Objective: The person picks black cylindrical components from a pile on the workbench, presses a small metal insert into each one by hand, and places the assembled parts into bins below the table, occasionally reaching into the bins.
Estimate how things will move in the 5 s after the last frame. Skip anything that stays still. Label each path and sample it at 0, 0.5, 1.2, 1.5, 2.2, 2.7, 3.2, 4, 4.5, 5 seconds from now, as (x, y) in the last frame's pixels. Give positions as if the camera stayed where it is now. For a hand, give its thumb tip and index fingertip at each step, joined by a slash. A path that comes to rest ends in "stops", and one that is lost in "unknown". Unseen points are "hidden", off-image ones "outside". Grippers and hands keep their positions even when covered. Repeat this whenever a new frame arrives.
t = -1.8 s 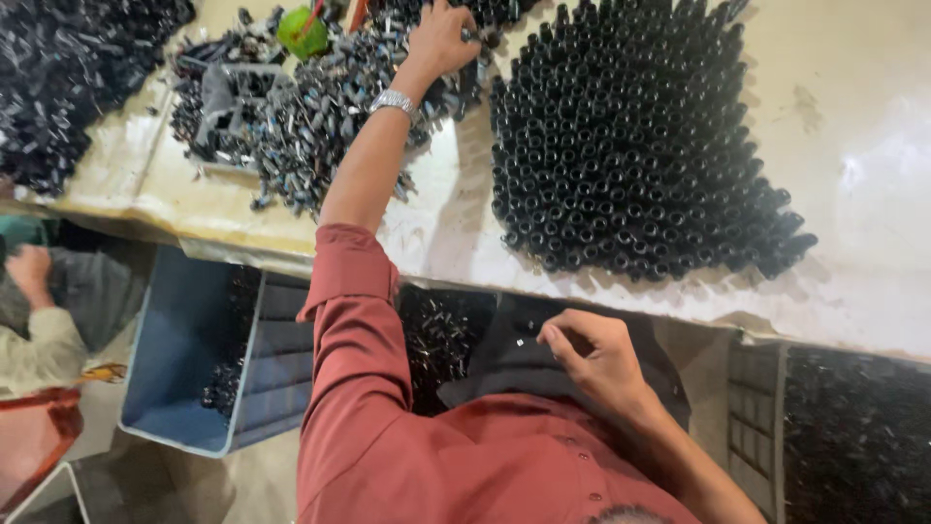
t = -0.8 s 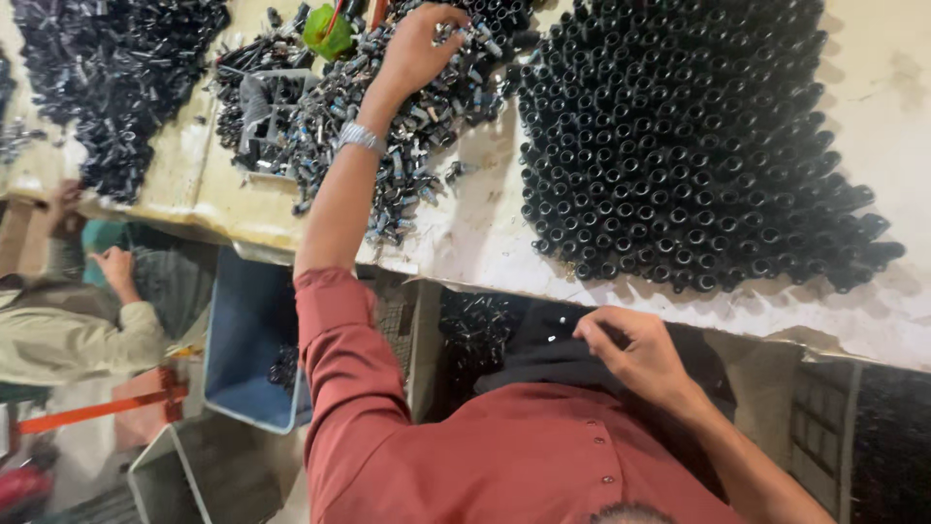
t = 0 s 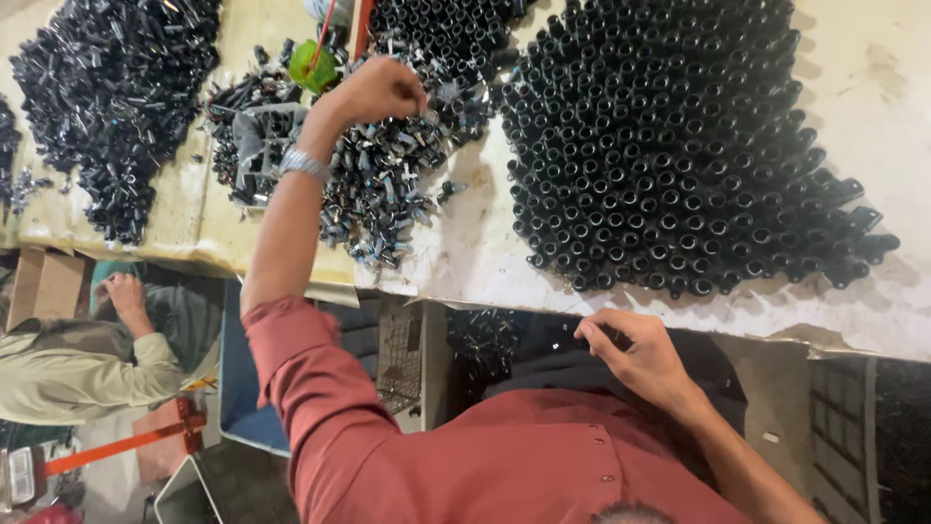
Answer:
black cylindrical lock housing: hidden hidden hidden hidden hidden (453, 119) (468, 249) (441, 236) (451, 240) (447, 231)
left hand: (417, 106)/(426, 101) (431, 73)/(444, 59) (407, 107)/(420, 97) (447, 110)/(456, 103) (497, 102)/(494, 81) (466, 126)/(455, 103) (477, 255)/(460, 239) (451, 244)/(429, 227) (462, 247)/(439, 228) (456, 240)/(435, 223)
right hand: (587, 331)/(582, 331) (581, 333)/(578, 332) (587, 326)/(583, 326) (581, 323)/(577, 327) (605, 321)/(601, 326) (625, 313)/(619, 317) (485, 70)/(480, 70) (438, 59)/(441, 52) (530, 63)/(546, 52) (514, 64)/(488, 96)

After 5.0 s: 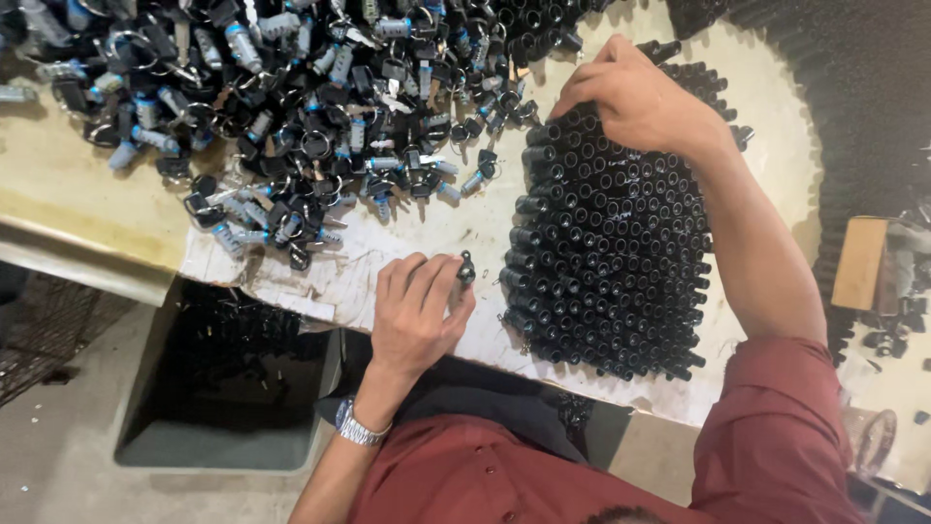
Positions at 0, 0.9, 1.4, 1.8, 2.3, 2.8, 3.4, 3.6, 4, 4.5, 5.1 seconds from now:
black cylindrical lock housing: (463, 274) (461, 279) (459, 282) (459, 282) (460, 284) (452, 288) (444, 294) (462, 334) (541, 428) (555, 442) (501, 310)
left hand: (463, 285)/(456, 259) (463, 287)/(455, 267) (462, 289)/(454, 269) (463, 290)/(454, 269) (464, 294)/(454, 272) (458, 296)/(446, 273) (450, 300)/(439, 281) (473, 338)/(483, 324) (548, 429)/(562, 412) (535, 454)/(558, 443) (487, 327)/(494, 306)
right hand: (617, 113)/(557, 114) (578, 67)/(594, 41) (569, 56)/(578, 39) (568, 68)/(576, 46) (553, 105)/(574, 81) (553, 100)/(571, 76) (621, 213)/(633, 197) (610, 378)/(624, 379) (564, 421)/(571, 413) (558, 462)/(565, 462) (515, 422)/(530, 400)

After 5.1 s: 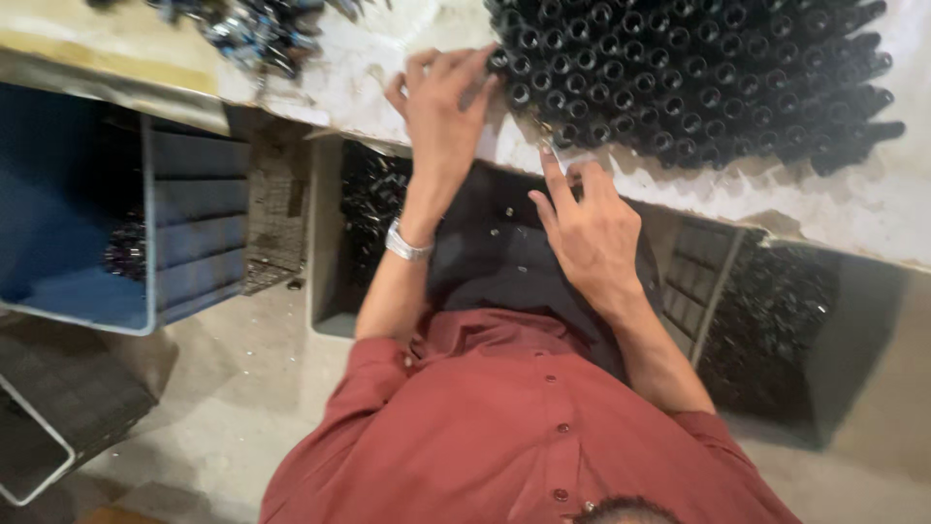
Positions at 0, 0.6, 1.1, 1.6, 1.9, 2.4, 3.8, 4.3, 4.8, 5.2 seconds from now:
blue-banded lock cylinder with keys: hidden hidden hidden hidden hidden hidden (423, 105) (391, 1) hidden hidden
left hand: (489, 90)/(485, 55) outside outside outside outside outside (437, 102)/(422, 82) (398, 6)/outside (428, 35)/(433, 8) unknown
right hand: (536, 198)/(545, 161) (588, 179)/(600, 174) (591, 197)/(592, 185) (584, 209)/(584, 197) (542, 209)/(541, 199) (531, 230)/(525, 220) (559, 230)/(560, 216) (574, 231)/(574, 220) (602, 214)/(606, 203) (614, 213)/(620, 202)

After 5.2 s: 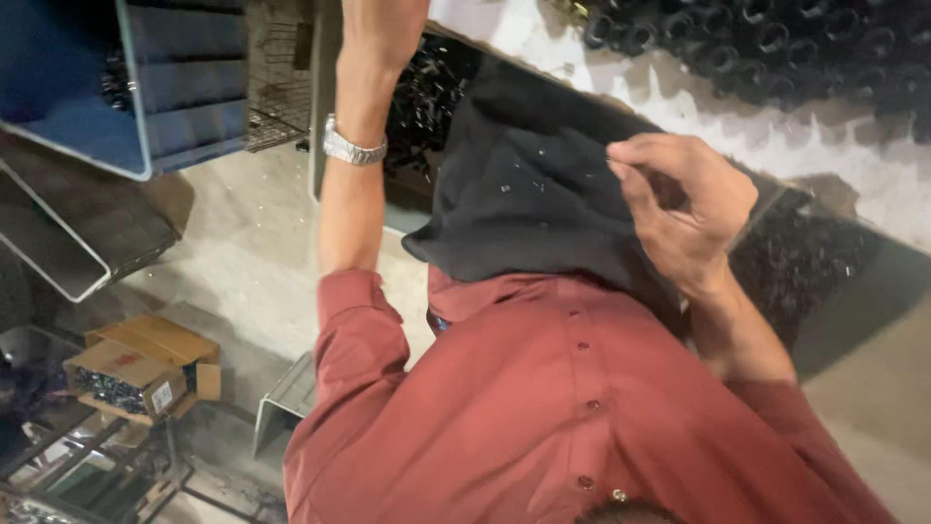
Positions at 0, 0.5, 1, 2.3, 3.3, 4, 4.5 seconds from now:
blue-banded lock cylinder with keys: hidden hidden outside (636, 168) (562, 192) (534, 171) (514, 138)
black cylindrical lock housing: hidden hidden hidden outside (538, 169) hidden hidden
right hand: (620, 157)/(628, 148) (582, 148)/(584, 143) (558, 152)/(560, 145) (655, 161)/(640, 135) (568, 188)/(592, 145) (528, 180)/(543, 155) (567, 116)/(560, 104)

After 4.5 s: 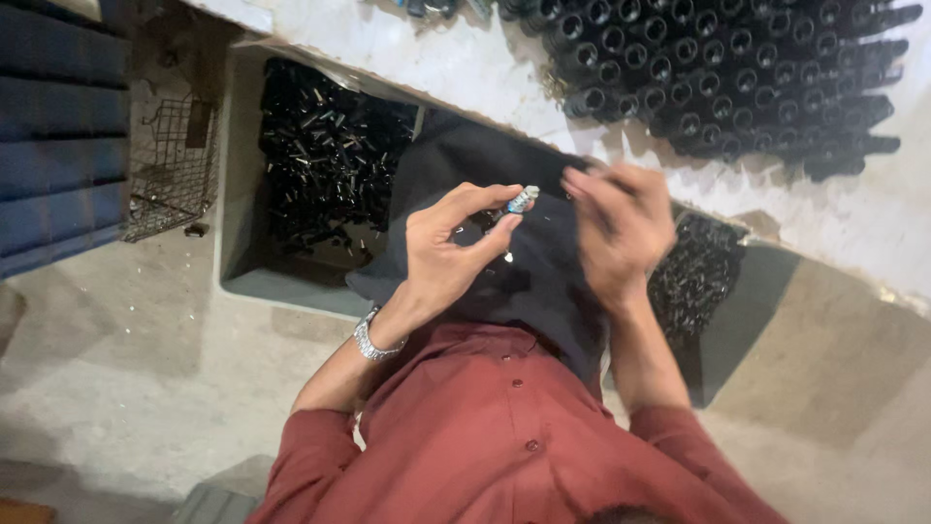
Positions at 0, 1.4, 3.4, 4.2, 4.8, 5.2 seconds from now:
blue-banded lock cylinder with keys: (518, 204) (614, 243) hidden hidden hidden hidden
blue-banded lock cylinder with keys: hidden hidden hidden (507, 185) (596, 214) (599, 220)
left hand: (515, 220)/(514, 186) (578, 205)/(580, 178) unknown
right hand: (571, 180)/(575, 168) (639, 235)/(620, 224) (610, 196)/(617, 194) (585, 205)/(594, 199) (602, 221)/(622, 219) (595, 222)/(604, 193)

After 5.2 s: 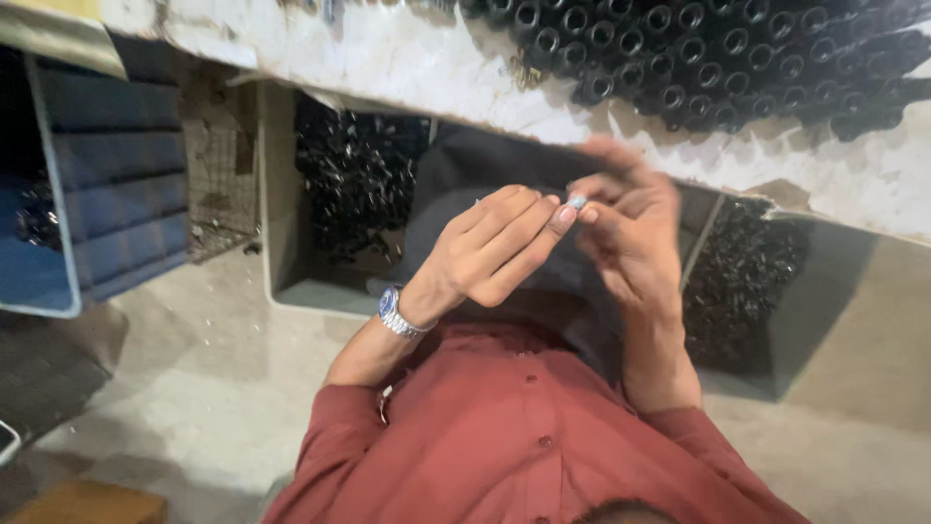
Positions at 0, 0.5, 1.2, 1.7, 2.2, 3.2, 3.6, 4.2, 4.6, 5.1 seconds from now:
blue-banded lock cylinder with keys: (576, 202) (619, 172) (554, 215) hidden hidden hidden hidden hidden hidden hidden
black cylindrical lock housing: hidden outside (531, 206) hidden hidden hidden hidden hidden hidden hidden
blue-banded lock cylinder with keys: hidden hidden hidden hidden (463, 67) (515, 147) (566, 188) (611, 186) (597, 180) (575, 222)
black cylindrical lock housing: hidden hidden hidden hidden hidden hidden hidden hidden (504, 107) (555, 206)
left hand: (544, 220)/(560, 203) (468, 13)/outside (515, 223)/(530, 209) (400, 58)/outside (447, 77)/(455, 45) (504, 162)/(513, 123) (560, 205)/(556, 180) (521, 137)/(520, 127) (530, 118)/(501, 111) (540, 212)/(568, 178)
right hand: (578, 205)/(585, 175) (631, 189)/(621, 155) (524, 216)/(531, 202) (511, 149)/(539, 99) (554, 153)/(560, 107) (576, 167)/(582, 133) (587, 190)/(595, 183) (622, 191)/(621, 179) (610, 201)/(607, 173) (555, 209)/(568, 199)

